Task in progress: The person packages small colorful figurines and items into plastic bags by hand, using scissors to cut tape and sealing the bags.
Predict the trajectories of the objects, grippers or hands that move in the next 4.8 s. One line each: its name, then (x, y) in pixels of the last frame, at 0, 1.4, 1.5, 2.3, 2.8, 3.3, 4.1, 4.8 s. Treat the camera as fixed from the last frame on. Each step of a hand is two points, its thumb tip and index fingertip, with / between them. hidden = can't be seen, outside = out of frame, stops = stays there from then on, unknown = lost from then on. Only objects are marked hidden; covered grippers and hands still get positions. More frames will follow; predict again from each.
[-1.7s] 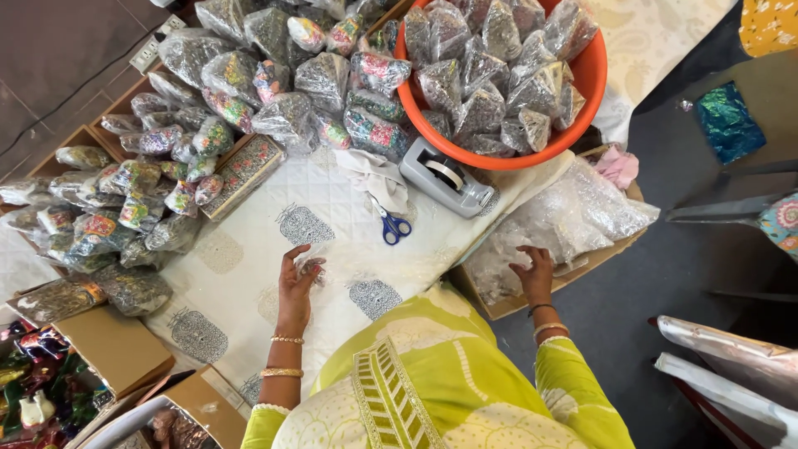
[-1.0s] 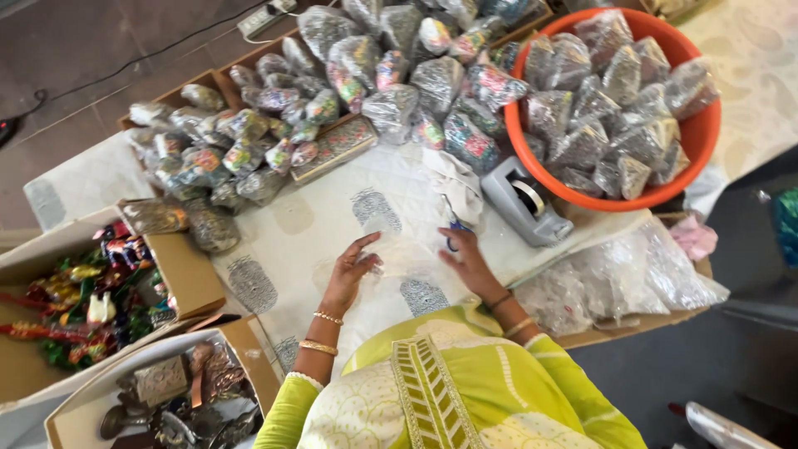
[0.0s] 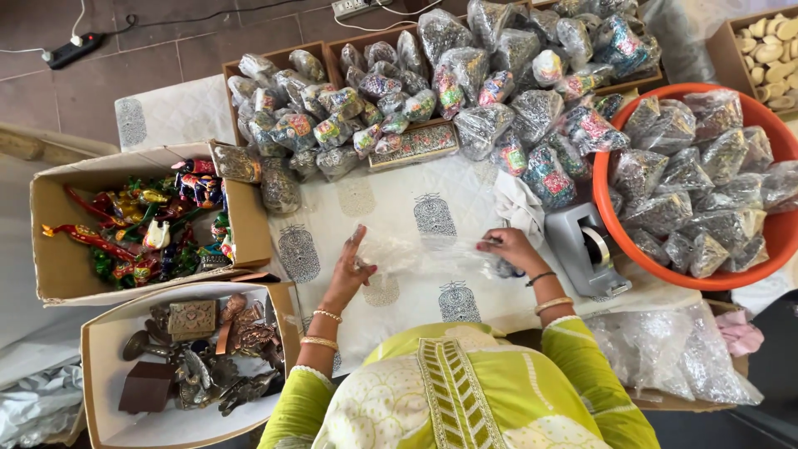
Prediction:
clear bubble wrap sheet: (426, 258) (416, 240) (412, 240) (407, 247) (404, 248) (411, 240) (419, 239) (426, 239)
left hand: (377, 270)/(365, 227) (390, 239)/(377, 215) (392, 248)/(380, 218) (369, 235)/(369, 225) (362, 243)/(367, 235) (380, 246)/(397, 226) (389, 230)/(392, 222) (386, 226)/(394, 217)
right hand: (477, 247)/(482, 246) (448, 238)/(455, 237) (434, 239)/(440, 234) (406, 227)/(411, 225) (413, 220)/(418, 217) (401, 272)/(401, 253) (408, 274)/(407, 270) (417, 281)/(412, 270)

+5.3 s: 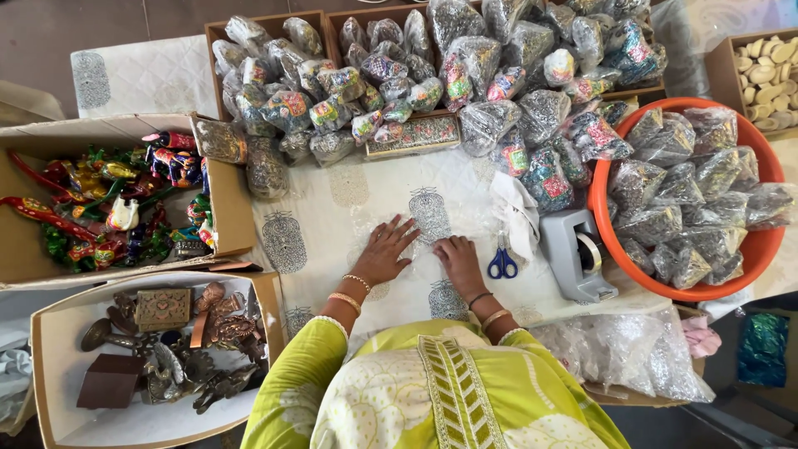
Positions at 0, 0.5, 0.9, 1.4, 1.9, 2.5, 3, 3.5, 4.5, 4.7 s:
blue-handled scissors: (501, 258) (501, 258) (501, 258) (501, 258) (501, 258) (501, 258) (501, 258) (501, 258) (513, 267) (515, 274)
right hand: (432, 256)/(437, 247) (420, 259)/(430, 245) (421, 256)/(437, 245) (408, 273)/(421, 266) (415, 265)/(419, 259) (547, 322)/(542, 333) (530, 333)/(532, 325) (555, 324)/(554, 333) (518, 281)/(523, 262) (519, 292)/(529, 268)

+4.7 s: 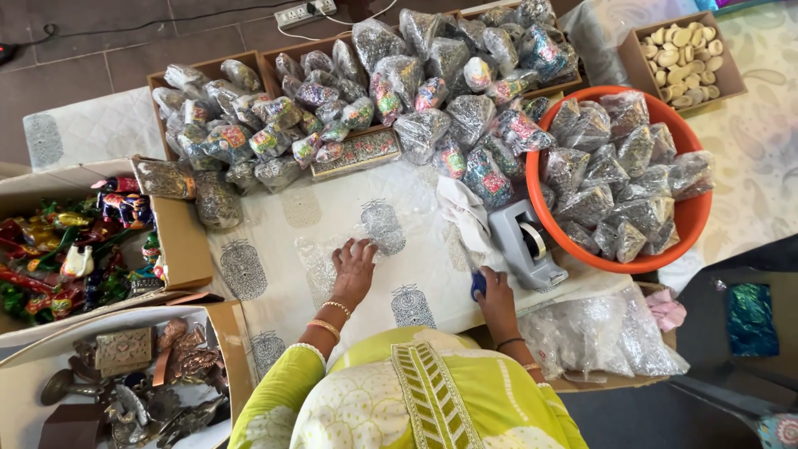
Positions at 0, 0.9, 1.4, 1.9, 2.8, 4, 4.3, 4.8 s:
clear bubble wrap sheet: (380, 249) (380, 248) (378, 246) (376, 247) (367, 247) (344, 254) (337, 256) (334, 255)
blue-handled scissors: (476, 278) (421, 295) (408, 278) (399, 265) (391, 256) (389, 246) (400, 249) (386, 247)
left hand: (374, 266)/(374, 247) (376, 271)/(373, 249) (376, 273)/(372, 251) (376, 274)/(371, 252) (375, 273)/(370, 251) (374, 275)/(370, 252) (370, 275)/(361, 256) (369, 274)/(360, 255)
right hand: (477, 293)/(483, 269) (422, 300)/(414, 289) (409, 287)/(404, 273) (397, 276)/(397, 263) (385, 268)/(391, 256) (389, 256)/(392, 241) (394, 261)/(400, 247) (387, 257)/(389, 243)

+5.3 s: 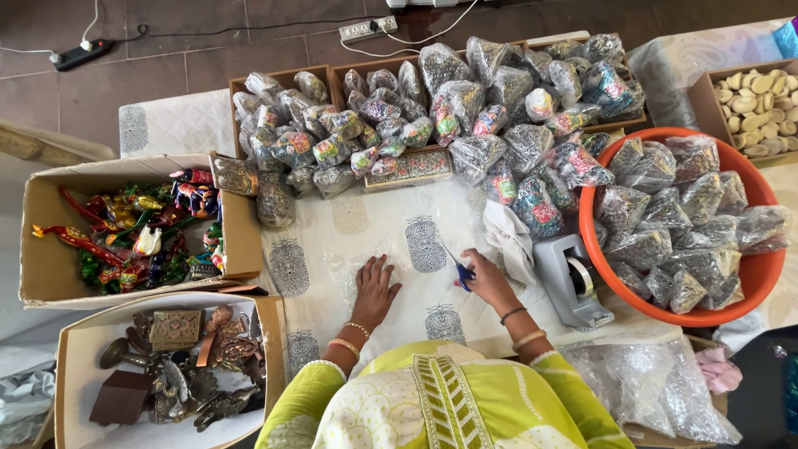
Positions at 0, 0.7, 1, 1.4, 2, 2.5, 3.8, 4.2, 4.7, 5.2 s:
clear bubble wrap sheet: (368, 268) (367, 276) (363, 277) (408, 281) (415, 281) (423, 280) (438, 286) (422, 279) (431, 280) (422, 273)
blue-handled scissors: (459, 269) (466, 239) (481, 246) (489, 246) stops
left hand: (399, 285)/(392, 266) (397, 300)/(392, 274) (382, 291)/(382, 275) (402, 272)/(407, 265) (408, 273)/(411, 270) (415, 272)/(411, 274) (419, 276)/(417, 282) (413, 265)/(408, 261) (419, 274)/(426, 259) (417, 284)/(429, 259)
right hand: (452, 280)/(464, 259) (466, 249)/(460, 227) (488, 257)/(478, 236) (424, 273)/(426, 240) (427, 274)/(428, 250) (431, 263)/(427, 262) (459, 245)/(446, 243) (438, 268)/(446, 243) (451, 253)/(461, 237) (603, 356)/(606, 356)

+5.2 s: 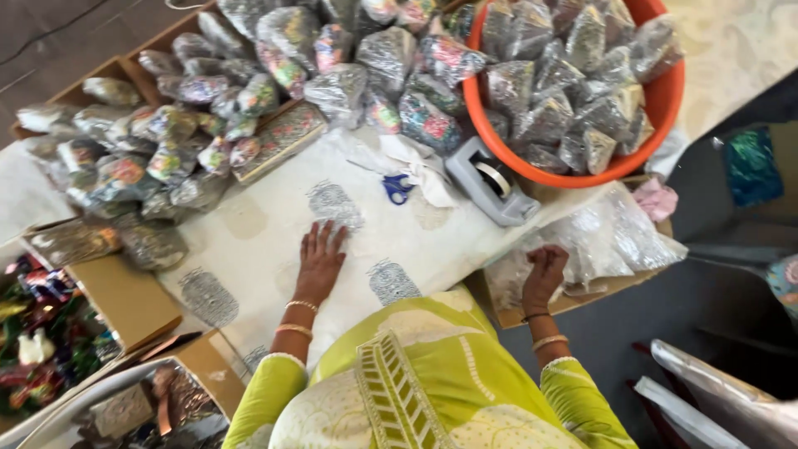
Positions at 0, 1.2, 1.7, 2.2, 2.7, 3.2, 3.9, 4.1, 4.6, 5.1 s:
clear bubble wrap sheet: (343, 243) (342, 256) (339, 253) (331, 256) stops
left hand: (343, 255)/(343, 226) (343, 266)/(342, 236) (345, 274)/(342, 236) stops
right hand: (539, 249)/(542, 248) (368, 263)/(362, 256) (358, 253)/(362, 248) (349, 255)/(345, 251) (337, 267)/(337, 258) (344, 264)/(344, 258) (363, 260)/(357, 257) (382, 246)/(379, 243) (437, 215)/(439, 213) (525, 266)/(527, 267)

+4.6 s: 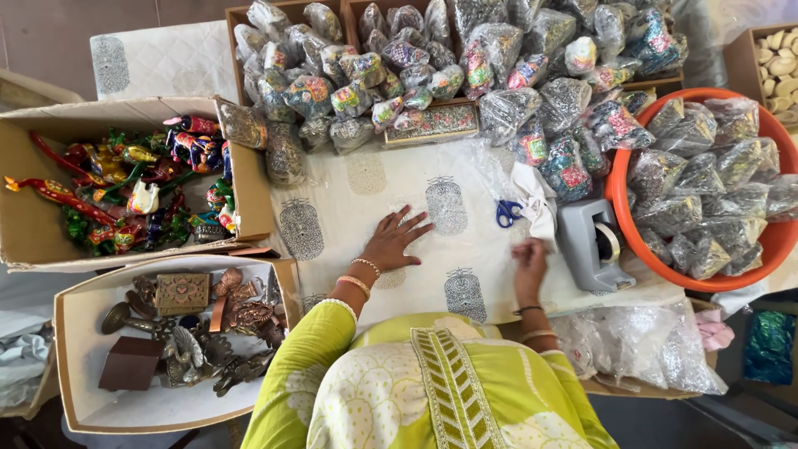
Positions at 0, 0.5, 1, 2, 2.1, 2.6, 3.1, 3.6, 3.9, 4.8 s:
clear bubble wrap sheet: (414, 239) (412, 243) (417, 241) (413, 237) (414, 237) (416, 238) (402, 232) (399, 224) (395, 228) (401, 229)
left hand: (419, 267)/(432, 225) (419, 263)/(438, 229) (423, 262)/(442, 231) (419, 263)/(439, 231) (419, 263)/(439, 232) (419, 262)/(439, 237) (397, 282)/(410, 252) (386, 291)/(392, 268) (340, 275)/(341, 268) (186, 222)/(173, 210)
right hand: (519, 245)/(521, 245) (576, 326)/(577, 327) (536, 327)/(533, 328) (572, 321)/(578, 320) (593, 330)/(598, 328) (455, 239)/(454, 230) (406, 236)/(405, 203) (403, 244)/(403, 204) (404, 247)/(403, 209) (412, 246)/(408, 215)

